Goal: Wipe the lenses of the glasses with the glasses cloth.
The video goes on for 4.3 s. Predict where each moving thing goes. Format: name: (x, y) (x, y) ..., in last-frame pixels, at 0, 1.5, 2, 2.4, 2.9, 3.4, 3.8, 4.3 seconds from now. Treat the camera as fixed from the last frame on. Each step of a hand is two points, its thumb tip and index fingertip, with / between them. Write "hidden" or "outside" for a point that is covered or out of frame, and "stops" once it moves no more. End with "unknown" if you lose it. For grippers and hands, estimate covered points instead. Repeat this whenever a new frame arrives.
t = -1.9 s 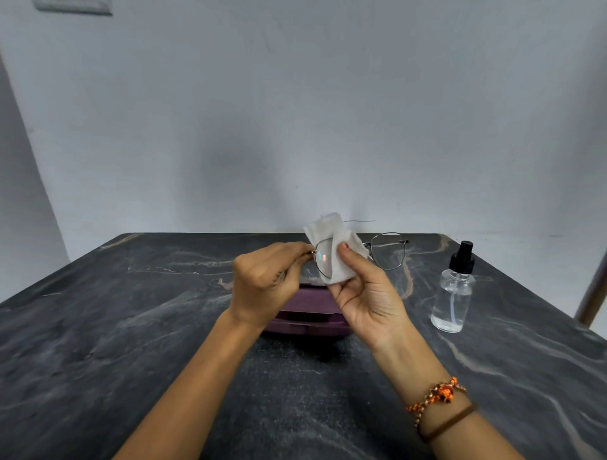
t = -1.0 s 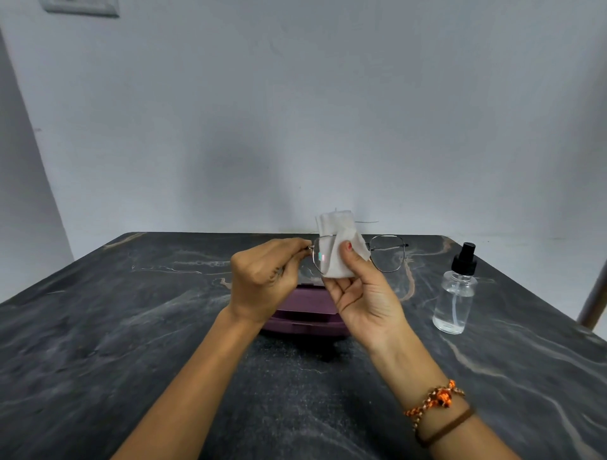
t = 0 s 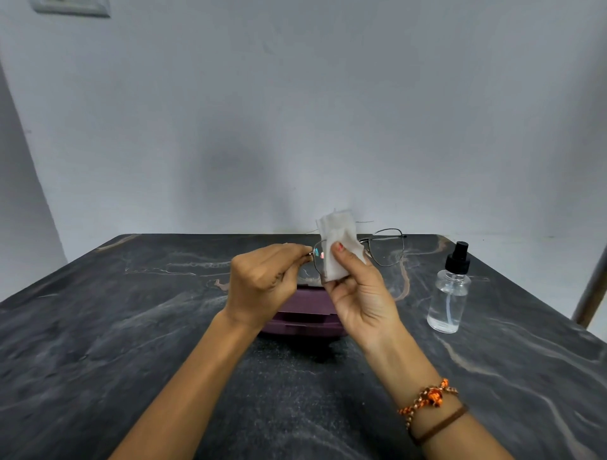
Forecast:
metal-framed glasses: (364, 244) (361, 243) (360, 247) (364, 240) (371, 255) (365, 244) (362, 245) (366, 240)
white cleaning cloth: (340, 244) (333, 258) (338, 249) (340, 258) (344, 256) (339, 253) (339, 257) (347, 255)
right hand: (327, 247)/(331, 233) (322, 261)/(321, 244) (325, 253)/(329, 241) (324, 257)/(325, 242) (324, 247)/(329, 241) (329, 245)/(330, 240) (322, 253)/(323, 238) (326, 252)/(336, 236)

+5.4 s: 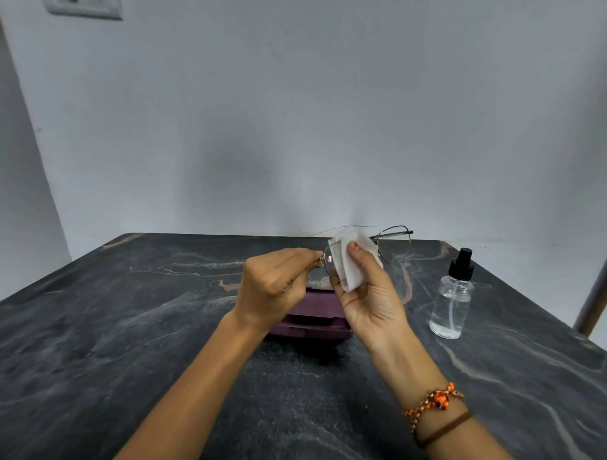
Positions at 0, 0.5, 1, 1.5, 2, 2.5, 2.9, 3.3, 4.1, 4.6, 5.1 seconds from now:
metal-framed glasses: (375, 242) (363, 246) (375, 246) (360, 245) (332, 225) (331, 233) (334, 236) (339, 247) (331, 242) (344, 246) (339, 249)
white cleaning cloth: (353, 258) (343, 268) (348, 259) (341, 265) (375, 268) (376, 312) (392, 271) (368, 262) (370, 278) (386, 241) (374, 251)
left hand: (311, 260)/(315, 256) (301, 251)/(305, 246) (307, 260)/(319, 259) (310, 253)/(310, 256) (285, 237)/(285, 239) (279, 235)/(279, 234) (284, 239)/(283, 236) (291, 248)/(291, 246) (278, 238)/(278, 236) (294, 244)/(294, 243) (297, 243)/(297, 242)
right hand: (342, 246)/(344, 240) (323, 264)/(328, 251) (339, 244)/(337, 241) (328, 261)/(328, 249) (375, 268)/(377, 255) (387, 304)/(392, 279) (401, 267)/(402, 258) (388, 241)/(367, 246) (380, 242)/(358, 254) (386, 241)/(381, 230) (375, 253)/(373, 237)

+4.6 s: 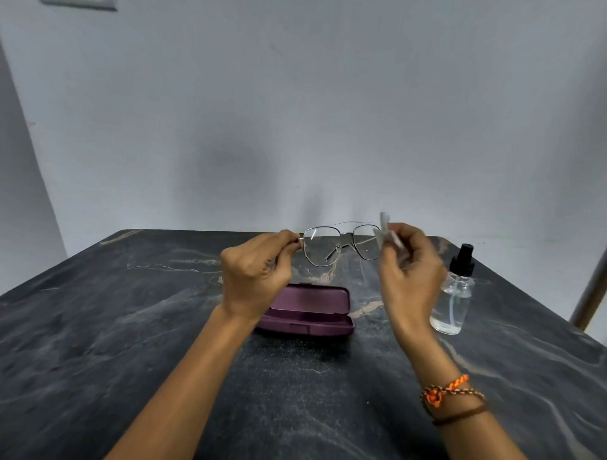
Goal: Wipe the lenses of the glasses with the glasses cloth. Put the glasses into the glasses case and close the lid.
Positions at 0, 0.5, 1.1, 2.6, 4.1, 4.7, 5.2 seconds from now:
metal-framed glasses: (345, 242) (340, 244) (322, 250) (327, 229) (337, 245) stops
white cleaning cloth: (389, 237) (376, 247) (333, 239) (376, 273) (372, 319) stops
left hand: (295, 240)/(295, 239) (298, 239)/(298, 238) (300, 241)/(300, 239) (274, 219)/(268, 208) (281, 238)/(284, 229) stops
right hand: (388, 237)/(382, 225) (377, 249)/(375, 233) (340, 253)/(332, 237) (390, 282)/(379, 264) (377, 246)/(377, 236) (376, 248)/(378, 239) (378, 245)/(377, 242)

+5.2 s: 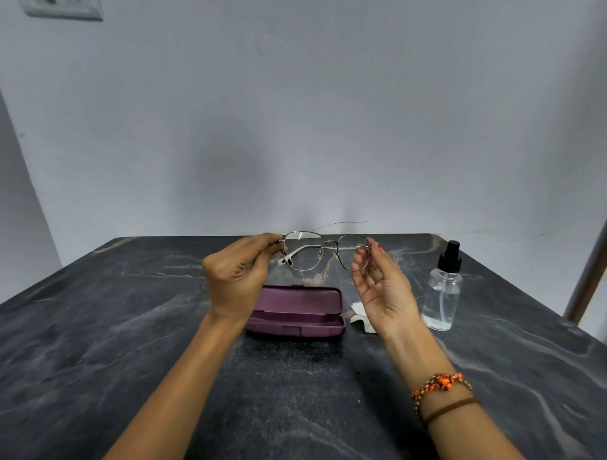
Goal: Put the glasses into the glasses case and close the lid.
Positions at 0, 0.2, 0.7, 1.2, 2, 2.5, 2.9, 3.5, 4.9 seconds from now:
metal-framed glasses: (327, 249) (327, 248) (321, 249) (323, 252) (313, 274) (195, 329) (193, 355) (196, 359) (197, 368)
left hand: (269, 245)/(272, 229) (273, 241)/(260, 217) (281, 240)/(279, 227) (283, 245)/(285, 232) (273, 261)/(276, 261) (160, 315)/(166, 311) (158, 341)/(171, 334) (156, 345)/(163, 331) (247, 319)/(246, 314)
right hand: (366, 245)/(365, 242) (368, 245)/(366, 244) (362, 248)/(362, 249) (360, 254)/(362, 254) (355, 264)/(357, 269) (258, 309)/(254, 318) (255, 331)/(248, 341) (255, 335)/(251, 339) (331, 298)/(324, 275)

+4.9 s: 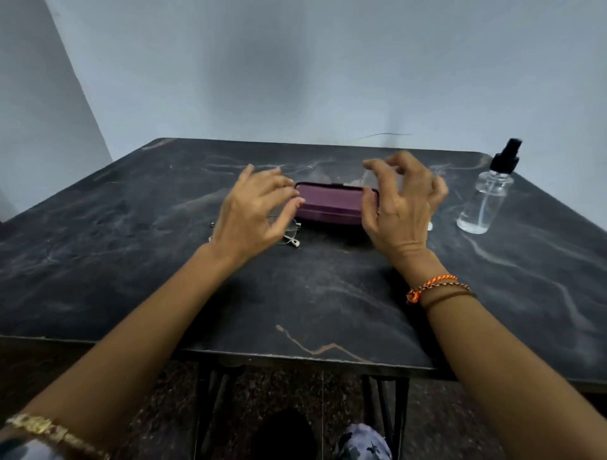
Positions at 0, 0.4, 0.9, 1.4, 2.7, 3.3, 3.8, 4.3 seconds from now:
white cleaning cloth: (430, 226) (430, 226) (400, 214) (415, 188) (354, 160) (334, 202) (333, 213) (333, 218)
left hand: (296, 197)/(292, 195) (344, 186)/(337, 192) (337, 185)/(333, 188) (330, 173)/(333, 166) (317, 170)/(312, 152) (300, 194)/(294, 181) (295, 207)/(299, 192) (291, 212)/(300, 197)
right hand: (374, 188)/(369, 164) (409, 204)/(419, 200) (413, 210)/(414, 203) (431, 176)/(424, 177) (383, 157)/(395, 155) (367, 198)/(372, 204) (363, 211)/(369, 210) (364, 218)/(367, 212)

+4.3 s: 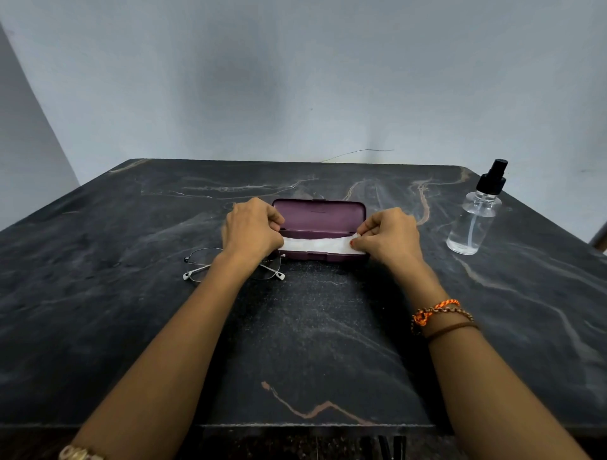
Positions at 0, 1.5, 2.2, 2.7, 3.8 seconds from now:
metal-framed glasses: (234, 266) (234, 266) (234, 266) (229, 268) (319, 204)
left hand: (274, 240)/(283, 223) (281, 236)/(265, 218) (210, 187)/(207, 195) (185, 232)/(182, 263) (270, 191)/(272, 196)
right hand: (352, 243)/(355, 236) (355, 233)/(361, 241) (321, 218)/(310, 211) (285, 258)/(279, 251) (365, 200)/(360, 210)

